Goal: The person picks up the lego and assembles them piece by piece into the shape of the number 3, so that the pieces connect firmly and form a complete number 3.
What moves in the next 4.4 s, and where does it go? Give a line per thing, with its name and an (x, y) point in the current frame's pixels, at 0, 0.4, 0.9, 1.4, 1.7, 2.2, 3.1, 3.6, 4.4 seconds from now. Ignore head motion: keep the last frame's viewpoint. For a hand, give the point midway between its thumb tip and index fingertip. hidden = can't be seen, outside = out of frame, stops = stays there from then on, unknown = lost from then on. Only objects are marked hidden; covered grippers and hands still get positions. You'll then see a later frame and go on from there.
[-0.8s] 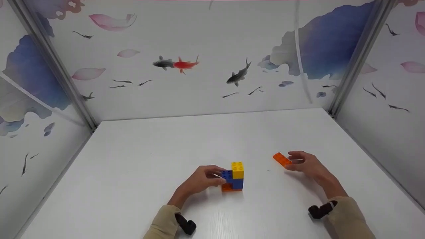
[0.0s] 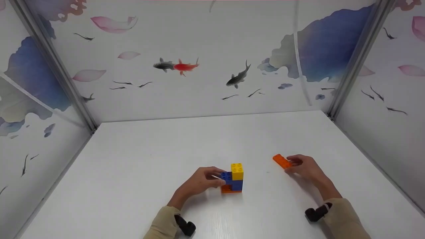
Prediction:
flat orange lego plate: (282, 161) (282, 159) (274, 146) (266, 144) (258, 147) (243, 155) (232, 166) stops
right hand: (289, 165) (289, 160) (282, 150) (276, 149) (268, 152) (253, 158) (242, 165) stops

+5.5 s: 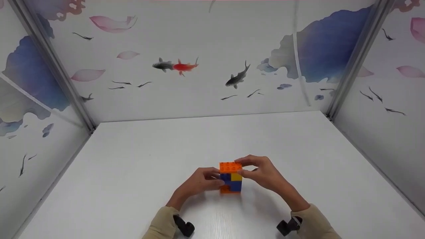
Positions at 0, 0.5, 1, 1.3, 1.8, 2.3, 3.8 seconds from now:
flat orange lego plate: (230, 167) (230, 166) (227, 157) (228, 152) (229, 142) (230, 141) (225, 150)
blue, yellow and orange lego stack: (233, 181) (233, 181) (231, 175) (232, 172) (232, 161) (234, 160) (230, 165)
left hand: (228, 179) (227, 177) (226, 171) (224, 165) (226, 165) (228, 164) (225, 168)
right hand: (239, 167) (238, 166) (239, 167) (240, 165) (241, 155) (243, 155) (238, 163)

